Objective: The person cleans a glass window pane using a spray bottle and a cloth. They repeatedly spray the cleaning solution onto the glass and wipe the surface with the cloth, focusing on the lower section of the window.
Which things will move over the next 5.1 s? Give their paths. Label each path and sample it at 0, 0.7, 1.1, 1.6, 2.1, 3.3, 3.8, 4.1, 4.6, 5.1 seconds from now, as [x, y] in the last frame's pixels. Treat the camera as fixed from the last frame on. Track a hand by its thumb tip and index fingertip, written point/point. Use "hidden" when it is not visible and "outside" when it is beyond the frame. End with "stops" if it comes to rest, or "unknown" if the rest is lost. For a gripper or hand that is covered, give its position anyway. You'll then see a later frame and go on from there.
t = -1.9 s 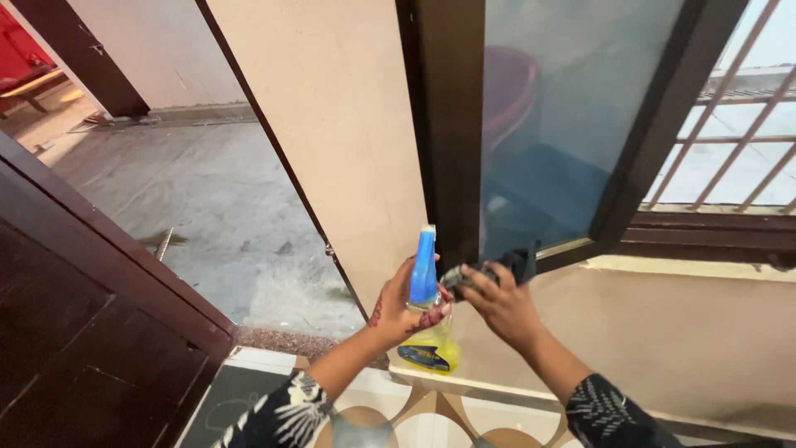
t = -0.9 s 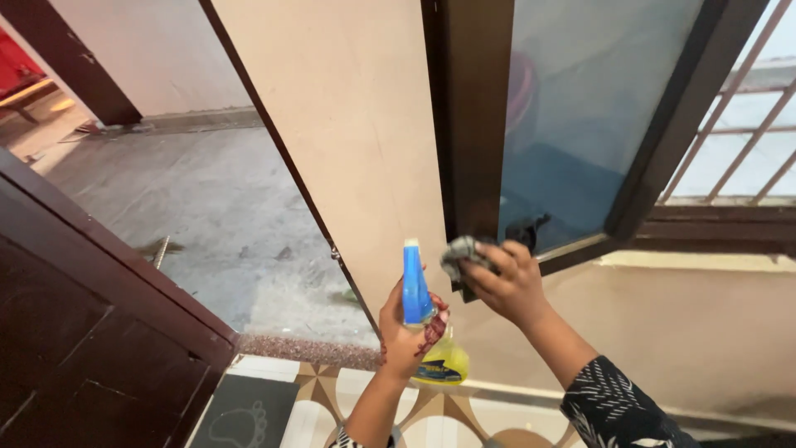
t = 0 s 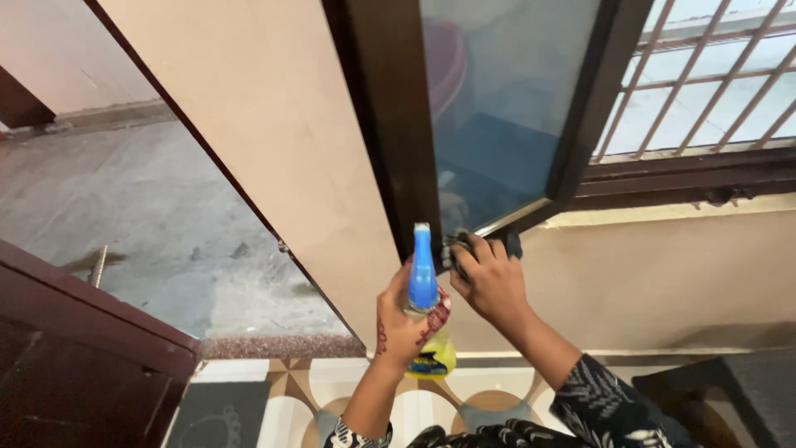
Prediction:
yellow spray bottle with blue nozzle: [425, 305] [476, 331] [445, 319] [410, 290] [420, 264] [417, 257] stops
dark grey checked cloth: [476, 249] [507, 234] [534, 223] [471, 229] [541, 191] [486, 124] [525, 191] [479, 198] [548, 119] [495, 157]
brown-framed glass window panel: [500, 118] [500, 118] [500, 118] [500, 118] [486, 103] [483, 95] [485, 108] [486, 107] [483, 109] [486, 114]
left hand: [445, 303]/[425, 255] [490, 322]/[462, 279] [460, 310]/[438, 265] [429, 285]/[415, 242] [439, 266]/[429, 222] [441, 260]/[428, 211] stops
right hand: [454, 275]/[456, 249] [491, 257]/[487, 233] [520, 248]/[522, 218] [457, 250]/[456, 228] [522, 207]/[538, 188] [478, 156]/[484, 137] [503, 212]/[514, 196] [461, 226]/[453, 209] [528, 146]/[544, 122] [487, 183]/[492, 161]

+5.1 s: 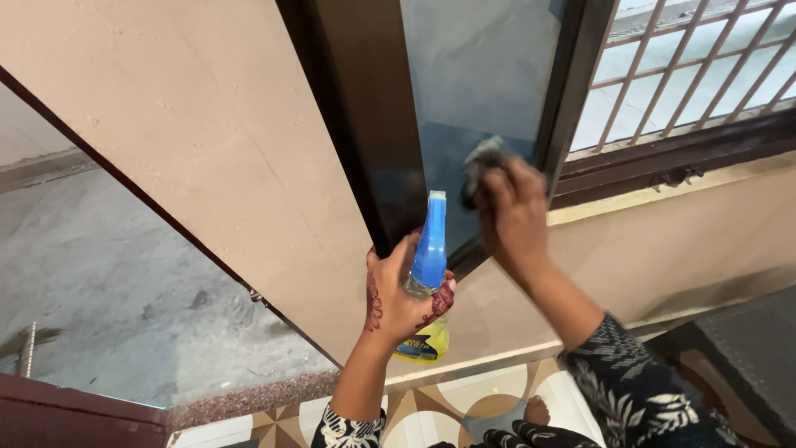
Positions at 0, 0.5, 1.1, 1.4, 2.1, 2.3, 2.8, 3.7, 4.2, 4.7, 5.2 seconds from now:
yellow spray bottle with blue nozzle: [425, 284] [424, 280] [425, 279] [426, 282] [434, 276] [436, 283] [439, 284] [437, 279] [418, 295] [428, 282] [436, 272]
dark grey checked cloth: [488, 168] [499, 216] [542, 102] [534, 173] [494, 256] [545, 245] [608, 35] [458, 313] [451, 93] [466, 261] [534, 221]
brown-framed glass window panel: [479, 127] [476, 126] [474, 115] [471, 123] [461, 118] [461, 121] [460, 122] [478, 116] [478, 132] [485, 124] [479, 129]
left hand: [454, 283]/[436, 233] [453, 280]/[435, 229] [449, 284]/[434, 235] [452, 283]/[434, 234] [457, 272]/[434, 229] [459, 277]/[437, 236] [462, 278]/[438, 239] [461, 278]/[433, 231] [441, 291]/[416, 248] [454, 287]/[437, 241] [461, 278]/[429, 220]
right hand: [482, 196]/[487, 173] [482, 237]/[489, 218] [523, 131]/[541, 97] [513, 200]/[531, 173] [493, 288]/[480, 252] [543, 268]/[543, 231] [591, 84]/[613, 45] [466, 329]/[464, 307] [453, 146]/[453, 102] [451, 295]/[450, 267] [523, 249]/[525, 218]

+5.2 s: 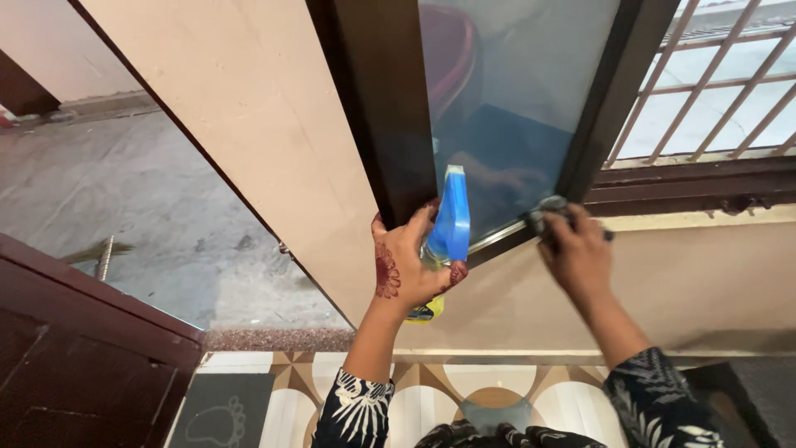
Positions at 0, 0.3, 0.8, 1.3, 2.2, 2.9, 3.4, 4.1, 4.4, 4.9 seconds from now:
dark grey checked cloth: [556, 218] [527, 227] [559, 242] [624, 55] [485, 253] [555, 218] [615, 47] [561, 217] [487, 259] [600, 166]
brown-framed glass window panel: [511, 117] [501, 115] [510, 116] [502, 114] [504, 108] [508, 113] [494, 84] [485, 86] [490, 89] [507, 91]
right hand: [540, 245]/[546, 214] [512, 254]/[517, 220] [552, 257]/[561, 233] [591, 103]/[624, 58] [471, 281]/[462, 260] [543, 244]/[552, 211] [577, 87]/[612, 48] [539, 241]/[551, 212] [477, 294]/[467, 261] [589, 194]/[614, 154]

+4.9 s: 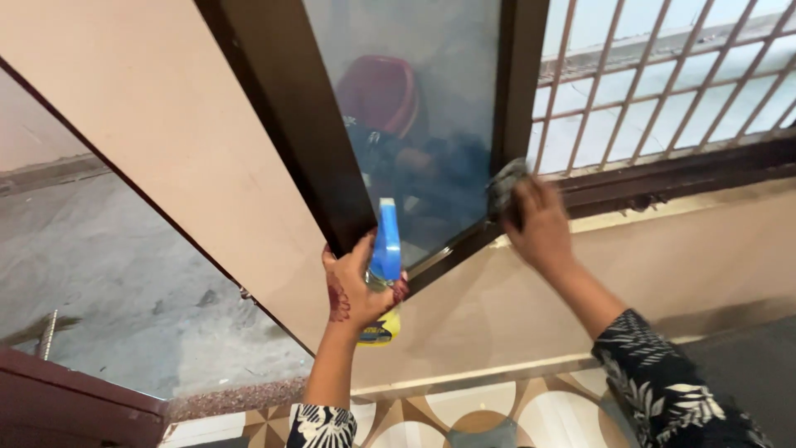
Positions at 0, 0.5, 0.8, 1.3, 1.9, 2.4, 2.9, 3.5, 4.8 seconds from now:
dark grey checked cloth: [510, 189] [509, 162] [496, 241] [523, 101] [439, 280] [508, 238] [441, 281] [445, 279] [436, 285]
brown-framed glass window panel: [415, 132] [417, 120] [413, 128] [421, 136] [422, 138] [429, 152] [426, 151] [420, 141] [418, 147]
right hand: [506, 214]/[519, 178] [490, 186]/[508, 158] [481, 259]/[501, 236] [497, 138]/[527, 96] [426, 310]/[417, 276] [498, 261]/[490, 231] [428, 311]/[410, 281] [438, 309]/[430, 270] [422, 310]/[410, 282]

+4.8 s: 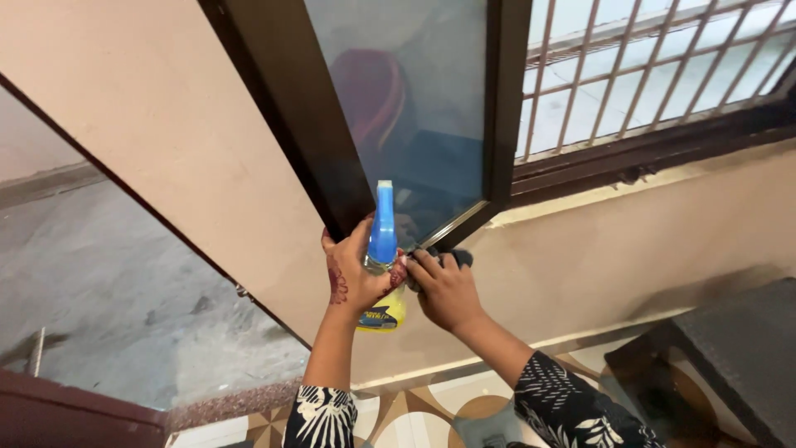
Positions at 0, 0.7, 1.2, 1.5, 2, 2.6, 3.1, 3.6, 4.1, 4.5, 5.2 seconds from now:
dark grey checked cloth: [435, 263] [437, 261] [496, 210] [470, 226] [459, 245] [433, 160] [444, 235] [400, 168] [445, 241] [489, 216] [512, 207]
brown-framed glass window panel: [410, 122] [407, 119] [413, 118] [409, 125] [409, 131] [416, 118] [416, 132] [417, 127] [424, 124] [417, 131] [403, 101]
left hand: [405, 258]/[386, 216] [405, 259]/[385, 215] [404, 260]/[386, 215] [402, 259]/[383, 214] [401, 262]/[383, 217] [396, 264]/[380, 218] [397, 262]/[380, 216] [398, 264]/[380, 218] [406, 262]/[383, 217] [402, 266]/[385, 220] [369, 236]/[387, 225]
right hand: [423, 288]/[409, 262] [428, 284]/[416, 254] [487, 228]/[479, 199] [463, 248]/[460, 212] [457, 271]/[445, 236] [427, 195]/[424, 166] [446, 264]/[430, 238] [398, 203]/[384, 170] [432, 276]/[413, 257] [472, 234]/[465, 215] [494, 224]/[487, 202]

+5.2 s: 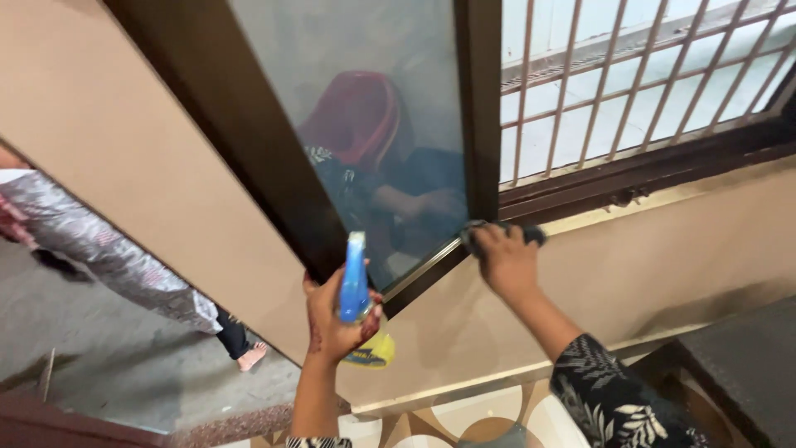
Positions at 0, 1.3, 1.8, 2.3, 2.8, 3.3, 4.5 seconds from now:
yellow spray bottle with blue nozzle: [357, 306] [361, 301] [364, 301] [363, 303] [363, 297] [358, 304] [298, 365]
dark grey checked cloth: [494, 236] [447, 276] [475, 98] [484, 231] [418, 291] [475, 242] [315, 227]
brown-framed glass window panel: [376, 142] [378, 153] [386, 156] [395, 165] [393, 165] [384, 176] [378, 194]
left hand: [347, 277]/[367, 262] [379, 297]/[361, 258] [383, 295]/[362, 262] [383, 297]/[360, 263] [382, 293]/[365, 258] [381, 305]/[361, 261] [309, 349]/[293, 319]
right hand: [476, 254]/[468, 233] [435, 301]/[420, 281] [469, 141]/[466, 107] [476, 256]/[467, 233] [411, 320]/[395, 295] [465, 260]/[460, 234] [306, 254]/[273, 233]

